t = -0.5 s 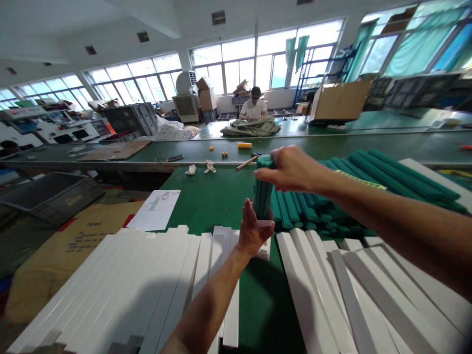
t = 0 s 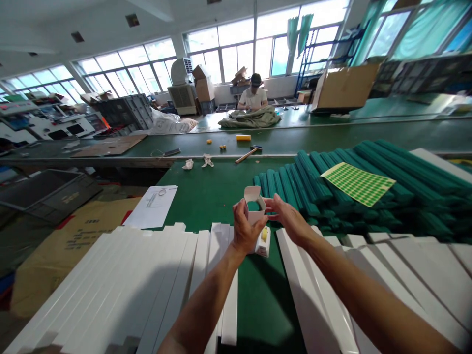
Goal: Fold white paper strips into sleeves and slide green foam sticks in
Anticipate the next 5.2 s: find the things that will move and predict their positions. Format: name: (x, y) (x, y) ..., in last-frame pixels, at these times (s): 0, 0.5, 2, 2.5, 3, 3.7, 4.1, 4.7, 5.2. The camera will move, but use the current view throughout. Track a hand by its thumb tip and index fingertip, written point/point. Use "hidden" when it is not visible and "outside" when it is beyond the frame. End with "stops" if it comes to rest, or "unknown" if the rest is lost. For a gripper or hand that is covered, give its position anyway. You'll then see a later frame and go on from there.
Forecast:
long white paper box: (254, 212) (251, 218) (246, 213) (248, 222) (247, 223) stops
small white tape dispenser: (263, 241) (263, 241) (263, 241) (263, 241) (259, 237) (254, 232) stops
left hand: (266, 217)/(243, 200) (249, 212)/(250, 201) (249, 210)/(252, 196) (248, 211)/(251, 194) (247, 212)/(249, 199) stops
right hand: (274, 195)/(257, 205) (258, 196)/(252, 191) (239, 220)/(240, 203) (239, 217)/(237, 200) unknown

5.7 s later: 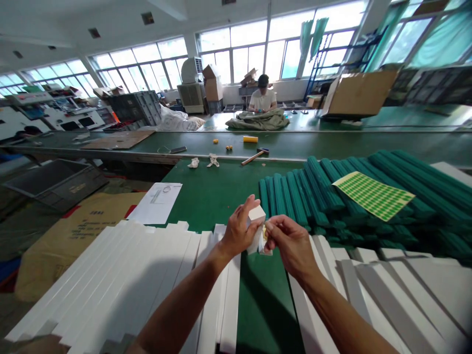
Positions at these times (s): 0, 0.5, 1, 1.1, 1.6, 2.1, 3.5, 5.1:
long white paper box: (256, 224) (250, 222) (257, 225) (258, 226) (245, 276) (240, 252) stops
long white paper box: (301, 300) (301, 300) (301, 300) (301, 300) (301, 300) (313, 306) (288, 244) hidden
left hand: (259, 219)/(254, 196) (257, 220)/(249, 195) (256, 228)/(264, 213) (260, 228)/(261, 213) (255, 218)/(241, 202) (235, 247)/(233, 224) (298, 244)/(281, 226) unknown
right hand: (267, 224)/(268, 227) (257, 213)/(266, 215) (259, 215)/(267, 220) (254, 225)/(262, 221) (237, 254)/(247, 263) (278, 266)/(284, 253) (278, 241)/(279, 248) unknown

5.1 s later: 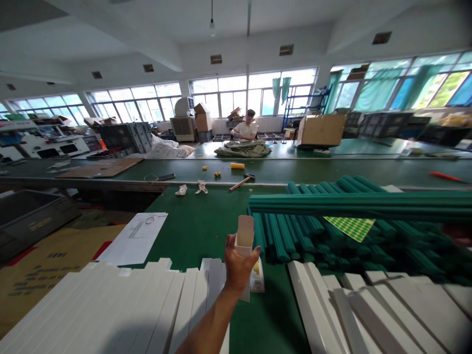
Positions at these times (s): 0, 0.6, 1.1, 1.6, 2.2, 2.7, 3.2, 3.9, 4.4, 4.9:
long white paper box: hidden (253, 251) (257, 249) (263, 273) (239, 257) (239, 246) (244, 255) (246, 256) (249, 260) (238, 252)
bundle of green sticks: hidden hidden (319, 200) (266, 239) (245, 251) (251, 247) hidden hidden hidden hidden

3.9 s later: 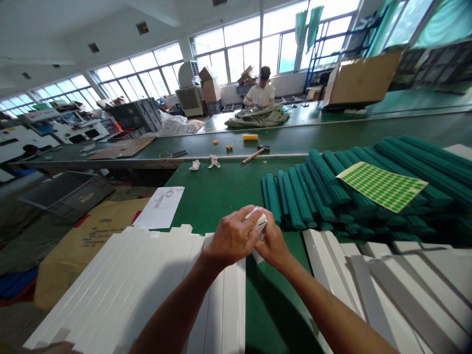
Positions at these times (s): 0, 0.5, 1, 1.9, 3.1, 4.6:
long white paper box: (260, 231) (263, 236) (252, 232) (252, 240) (254, 247) (263, 262)
small white tape dispenser: (271, 248) (271, 248) (271, 248) hidden (273, 243) (275, 239)
left hand: (256, 226)/(265, 213) (262, 230)/(268, 210) (245, 227)/(255, 213) (250, 236)/(261, 222) (256, 228)/(260, 210) (262, 218)/(250, 199)
right hand: (250, 231)/(256, 211) (251, 229)/(255, 211) (278, 232)/(285, 227) unknown

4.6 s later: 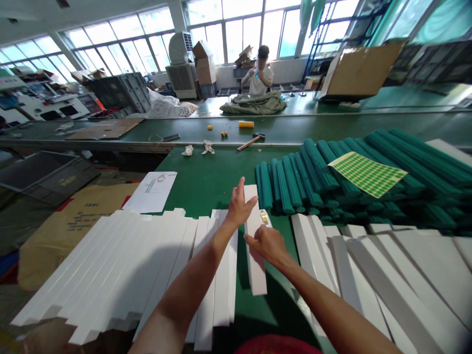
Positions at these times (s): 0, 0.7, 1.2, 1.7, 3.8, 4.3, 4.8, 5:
long white paper box: (255, 241) (253, 283) stops
long white paper box: (305, 258) (311, 270) (337, 282) (291, 233) hidden hidden (284, 238) (281, 227)
bundle of green sticks: hidden hidden hidden hidden hidden hidden (285, 192) (282, 233)
left hand: (255, 202)/(244, 184) (263, 238)/(264, 225) (334, 320)/(325, 254) (305, 245)/(290, 227) unknown
right hand: (247, 236)/(257, 242) (302, 262)/(304, 244) (309, 239)/(313, 239) unknown

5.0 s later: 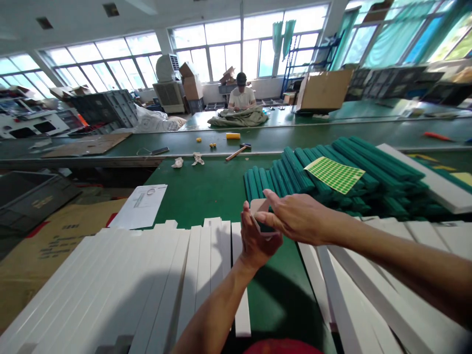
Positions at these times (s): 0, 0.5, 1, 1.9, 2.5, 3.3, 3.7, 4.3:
long white paper box: (263, 220) (266, 210) (266, 217) (263, 215) (262, 218) (256, 230) (270, 223) (270, 222)
bundle of green sticks: (265, 227) (268, 210) hidden hidden hidden hidden hidden hidden
small white tape dispenser: hidden hidden hidden hidden hidden (267, 217) (292, 220) (293, 225)
left hand: (279, 229)/(250, 206) (275, 224)/(263, 203) (261, 209)/(260, 198) (265, 207)/(270, 198) (259, 211)/(268, 198) (239, 238)/(252, 223) (262, 222)/(272, 207) (265, 220)/(273, 206)
right hand: (261, 213)/(264, 204) (272, 201)/(262, 202) (270, 201)/(265, 198) (256, 218)/(261, 196) (253, 215)/(256, 193) (262, 234)/(267, 233) (284, 232)/(289, 234) (286, 238)/(290, 242)

